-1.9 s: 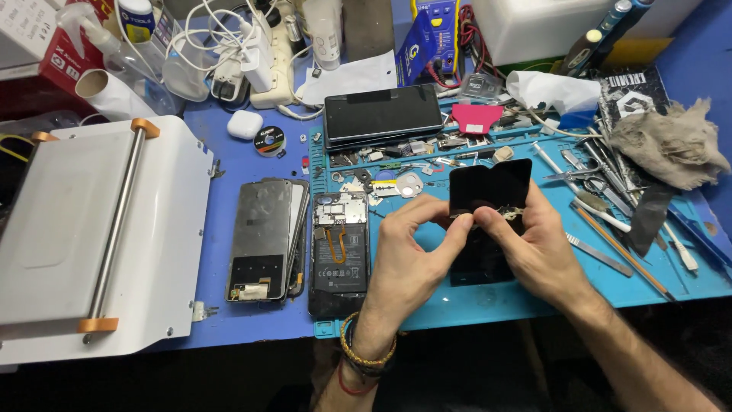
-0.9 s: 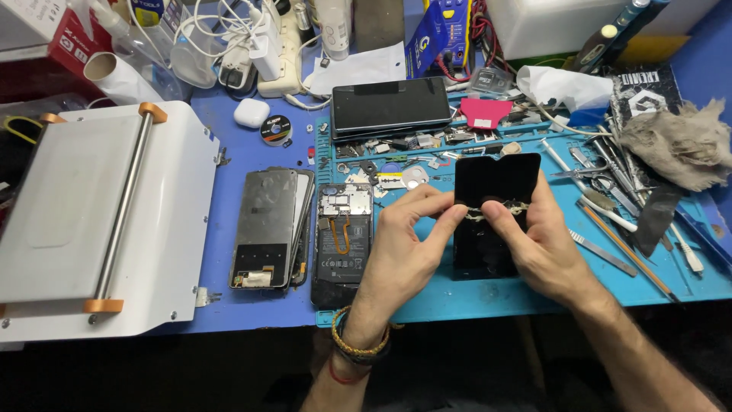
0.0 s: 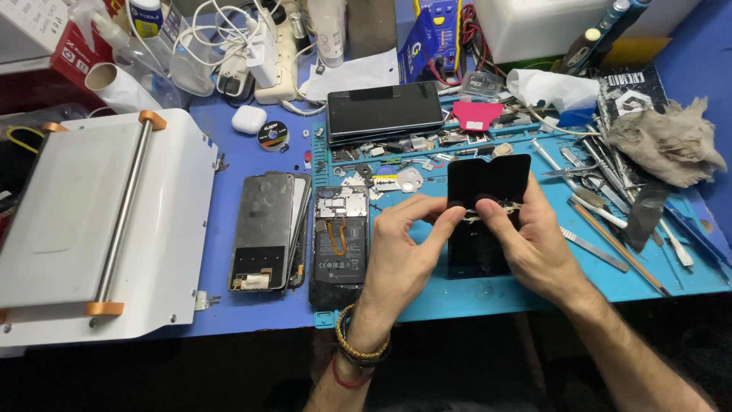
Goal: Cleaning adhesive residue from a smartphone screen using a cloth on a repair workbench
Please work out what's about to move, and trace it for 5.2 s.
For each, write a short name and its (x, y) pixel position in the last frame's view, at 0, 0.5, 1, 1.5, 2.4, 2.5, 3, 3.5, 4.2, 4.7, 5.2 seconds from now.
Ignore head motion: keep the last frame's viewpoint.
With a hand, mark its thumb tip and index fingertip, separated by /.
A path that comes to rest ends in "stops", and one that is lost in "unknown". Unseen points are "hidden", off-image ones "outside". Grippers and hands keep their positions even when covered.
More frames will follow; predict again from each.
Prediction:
left hand: (458, 209)/(463, 209) (468, 211)/(466, 211) (463, 212)/(461, 213) (464, 212)/(461, 212) (465, 212)/(464, 213) (465, 214)/(465, 213) (466, 213)/(467, 211) (469, 213)/(467, 213) (498, 198)/(490, 180) (494, 204)/(492, 189) (507, 205)/(498, 194)
right hand: (494, 203)/(488, 177) (500, 206)/(489, 176) (577, 166)/(566, 187) (559, 164)/(549, 174) (510, 203)/(501, 198) (517, 204)/(498, 193) (496, 207)/(493, 192) (498, 199)/(488, 182) (531, 211)/(487, 181) (511, 206)/(495, 184) (541, 202)/(515, 226)

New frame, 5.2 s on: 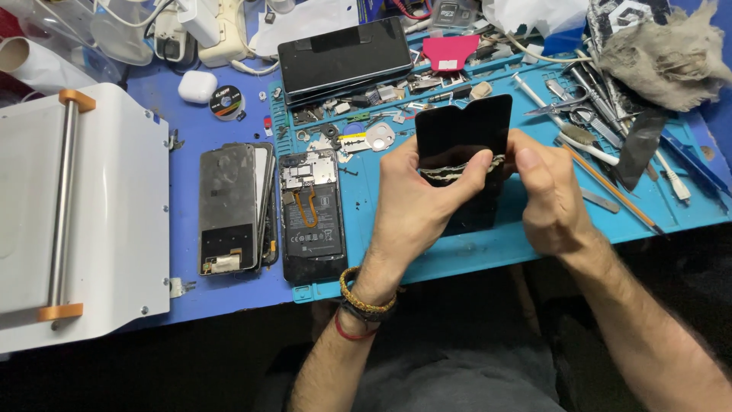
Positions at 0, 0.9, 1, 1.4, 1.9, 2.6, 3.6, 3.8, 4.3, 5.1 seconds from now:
left hand: (485, 157)/(476, 144) (489, 159)/(477, 148) (488, 160)/(482, 145) (479, 151)/(476, 140) (490, 157)/(478, 147) (492, 159)/(481, 147) (480, 162)/(475, 154) (482, 169)/(478, 158) (475, 158)/(473, 152) (467, 154)/(473, 148)
right hand: (524, 148)/(498, 178) (519, 146)/(521, 185) (505, 145)/(507, 170) (499, 156)/(494, 162) (514, 148)/(513, 181) (505, 172)/(489, 170) (512, 169)/(492, 169) (510, 150)/(513, 182) (507, 169)/(499, 177) (505, 163)/(507, 162)

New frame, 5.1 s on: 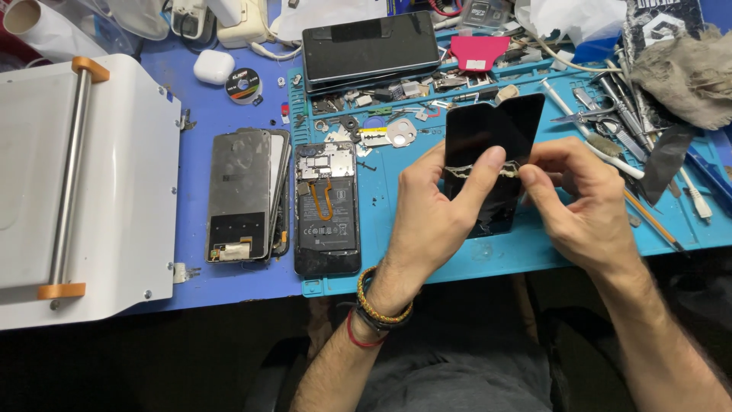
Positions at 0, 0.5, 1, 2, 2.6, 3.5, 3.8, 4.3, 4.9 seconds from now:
left hand: (495, 155)/(499, 150) (505, 169)/(503, 166) (503, 170)/(505, 162) (513, 173)/(506, 159) (510, 171)/(505, 161) (514, 168)/(507, 160) (508, 176)/(498, 175) (496, 168)/(493, 166) (498, 163)/(497, 154)
right hand: (525, 168)/(526, 167) (539, 152)/(533, 175) (524, 173)/(531, 173) (525, 156)/(533, 171) (549, 166)/(529, 162) (539, 180)/(530, 162) (529, 160)/(533, 183) (521, 178)/(520, 172) (515, 165)/(525, 170)

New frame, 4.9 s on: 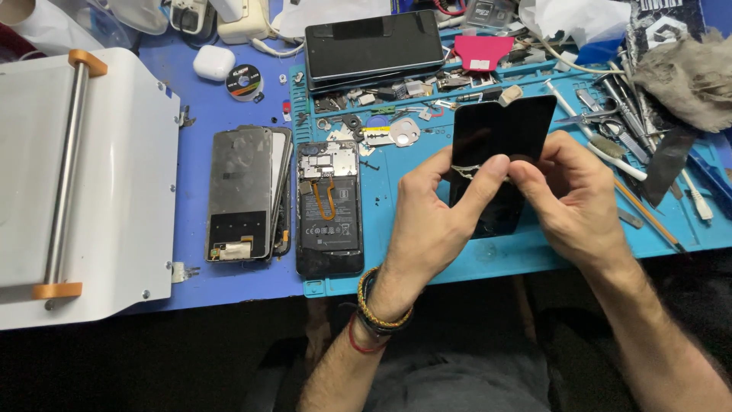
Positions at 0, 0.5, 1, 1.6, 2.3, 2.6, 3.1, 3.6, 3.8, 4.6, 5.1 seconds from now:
left hand: (500, 164)/(498, 155) (492, 170)/(487, 171) (492, 173)/(486, 173) (493, 165)/(486, 172) (493, 160)/(489, 167) (494, 160)/(483, 170) (493, 161)/(485, 166) (508, 167)/(496, 158) (504, 171)/(493, 167) (511, 170)/(503, 158) (508, 180)/(500, 179)
right hand: (514, 167)/(525, 171) (517, 176)/(521, 163) (507, 163)/(505, 153) (504, 177)/(499, 141) (504, 180)/(504, 163) (535, 176)/(507, 156) (513, 172)/(522, 178) (510, 183)/(506, 179) (536, 168)/(524, 186) (515, 174)/(511, 174) (525, 166)/(524, 184)

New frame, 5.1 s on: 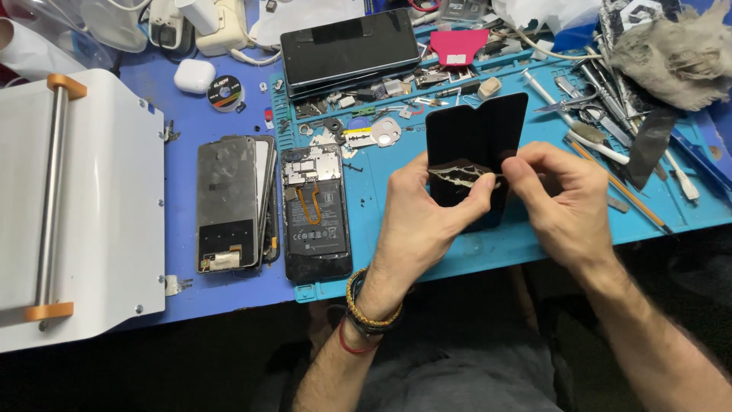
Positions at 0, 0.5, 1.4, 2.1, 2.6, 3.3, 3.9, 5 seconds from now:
left hand: (489, 178)/(481, 177) (484, 167)/(480, 163) (457, 155)/(461, 168) (465, 166)/(454, 180) (459, 156)/(464, 164) (470, 163)/(465, 163) (470, 167)/(466, 167) (455, 168)/(451, 166)
right hand: (508, 161)/(508, 179) (501, 173)/(507, 197) (500, 173)/(500, 184) (487, 153)/(482, 150) (481, 166)/(477, 135) (478, 172)/(475, 147) (486, 153)/(482, 143) (476, 157)/(478, 144)

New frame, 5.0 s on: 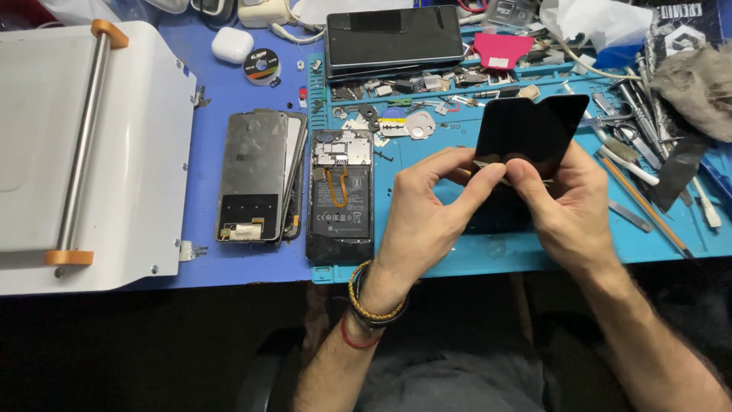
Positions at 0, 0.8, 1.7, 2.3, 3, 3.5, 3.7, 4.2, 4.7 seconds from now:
left hand: (500, 172)/(494, 170) (485, 169)/(483, 161) (479, 169)/(484, 172) (480, 165)/(479, 171) (477, 163)/(479, 166) (479, 172)/(481, 167) (478, 172)/(484, 170) (487, 169)/(479, 176) (494, 170)/(492, 172)
right hand: (514, 165)/(516, 153) (500, 158)/(510, 148) (497, 158)/(514, 141) (499, 175)/(507, 135) (491, 178)/(508, 146) (575, 133)/(530, 102) (500, 161)/(515, 134) (489, 171)/(510, 133) (512, 152)/(504, 141)

